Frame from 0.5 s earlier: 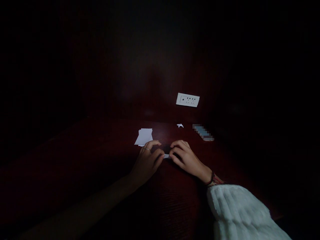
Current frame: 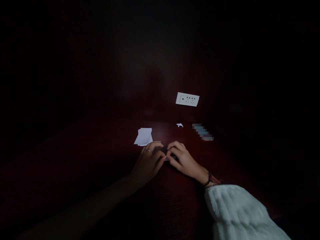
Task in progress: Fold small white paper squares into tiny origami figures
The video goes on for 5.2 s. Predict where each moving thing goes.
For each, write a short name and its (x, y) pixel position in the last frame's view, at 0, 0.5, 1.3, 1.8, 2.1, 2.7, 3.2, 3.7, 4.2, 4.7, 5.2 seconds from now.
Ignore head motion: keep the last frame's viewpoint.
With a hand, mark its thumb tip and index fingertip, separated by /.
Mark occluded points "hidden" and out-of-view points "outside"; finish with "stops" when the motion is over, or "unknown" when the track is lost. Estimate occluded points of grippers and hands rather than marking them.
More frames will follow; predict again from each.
white folded paper square: (166, 159) (166, 157) (168, 157) (172, 156) (169, 155) (170, 162) (171, 163) (171, 160) (171, 163) (170, 162) (171, 166)
left hand: (163, 157)/(165, 158) (163, 157)/(164, 157) (161, 157)/(164, 157) (163, 157)/(163, 152) (160, 155)/(163, 157) (160, 159)/(160, 161) (164, 167)/(166, 168) (163, 168)/(167, 167) (162, 167)/(164, 167) (162, 167)/(166, 166) (162, 168)/(166, 169)
right hand: (169, 158)/(167, 158) (171, 156)/(168, 157) (173, 154)/(170, 155) (176, 148)/(174, 150) (174, 151)/(172, 153) (171, 161)/(167, 152) (172, 158)/(170, 158) (175, 155)/(171, 147) (173, 161)/(171, 155) (174, 158)/(171, 156) (176, 152)/(175, 152)

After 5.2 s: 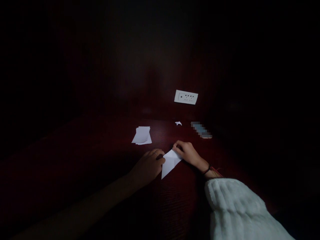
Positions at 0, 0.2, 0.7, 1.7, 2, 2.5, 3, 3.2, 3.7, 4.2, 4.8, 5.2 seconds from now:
white folded paper square: (170, 162) (170, 164) (169, 160) (169, 160) (169, 159) (170, 160) (163, 154) (167, 159) (163, 163) stops
left hand: (160, 164)/(164, 165) (166, 168)/(166, 166) (164, 167)/(165, 161) (162, 163)/(164, 162) (163, 164)/(167, 160) (165, 165)/(170, 161) (167, 165)/(167, 158) (170, 169)/(170, 170) (158, 168)/(166, 164) (161, 164)/(165, 160) stops
right hand: (175, 148)/(173, 148) (174, 152)/(172, 145) (175, 155)/(170, 146) (171, 158)/(168, 153) (171, 157)/(168, 152) (173, 156)/(168, 152) (171, 156)/(171, 149) (172, 154)/(172, 150) (172, 155)/(173, 153) (171, 154)/(169, 154) (171, 162)/(165, 164) (172, 161)/(166, 165)

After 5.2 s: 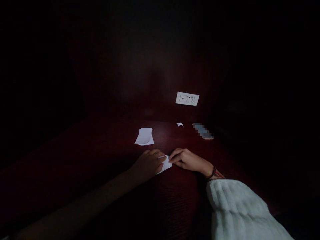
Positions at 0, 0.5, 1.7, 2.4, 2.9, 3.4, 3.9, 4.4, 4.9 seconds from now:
left hand: (163, 164)/(168, 160) (163, 165)/(169, 160) (165, 166)/(170, 159) (164, 161)/(166, 153) (163, 153)/(164, 155) (163, 154)/(165, 156) (160, 151)/(162, 153) (160, 157)/(164, 152) (160, 159)/(163, 158)
right hand: (175, 163)/(168, 166) (178, 156)/(169, 157) (176, 155)/(171, 154) (172, 157)/(172, 155) (170, 154)/(168, 154) (174, 154)/(172, 155) (172, 155)/(169, 149) (171, 156)/(167, 151) (170, 158)/(167, 156)

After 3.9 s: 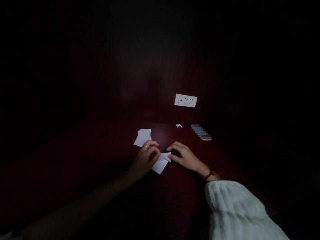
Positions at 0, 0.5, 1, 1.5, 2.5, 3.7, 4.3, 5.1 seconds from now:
left hand: (158, 153)/(160, 155) (158, 159)/(163, 153) (158, 161)/(162, 160) (161, 162)/(167, 161) (161, 163)/(161, 150) (161, 162)/(163, 158) (161, 161)/(162, 159) (161, 155)/(163, 149)
right hand: (171, 156)/(167, 151) (169, 158)/(165, 153) (169, 160)/(166, 158) (171, 152)/(168, 152) (172, 151)/(173, 154) (168, 159)/(165, 147) (170, 154)/(166, 151) (171, 154)/(167, 152)

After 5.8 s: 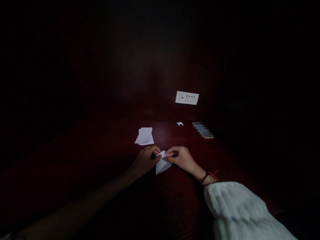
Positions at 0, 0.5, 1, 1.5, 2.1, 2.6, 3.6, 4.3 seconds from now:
right hand: (167, 158)/(165, 155) (169, 155)/(167, 151) (169, 153)/(166, 153) (169, 151)/(166, 152) (169, 153)/(166, 153) stops

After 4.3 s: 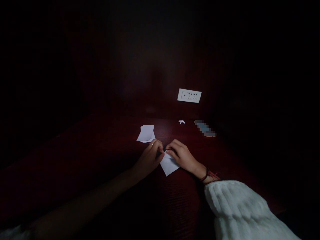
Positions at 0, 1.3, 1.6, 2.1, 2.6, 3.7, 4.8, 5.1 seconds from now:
white folded paper square: (169, 163) (164, 164) (163, 164) (162, 163) (162, 165) (165, 164) stops
left hand: (162, 153)/(162, 152) (164, 153)/(165, 155) (164, 154)/(165, 154) (164, 154)/(165, 153) (164, 153)/(166, 155) (164, 159)/(168, 158) (162, 159)/(165, 157) (161, 159)/(165, 157)
right hand: (169, 152)/(167, 152) (170, 156)/(168, 154) (169, 155)/(168, 158) (169, 153)/(168, 155) (169, 151)/(169, 154) (172, 160)/(169, 161) (173, 159)/(167, 159) (172, 160)/(167, 157)

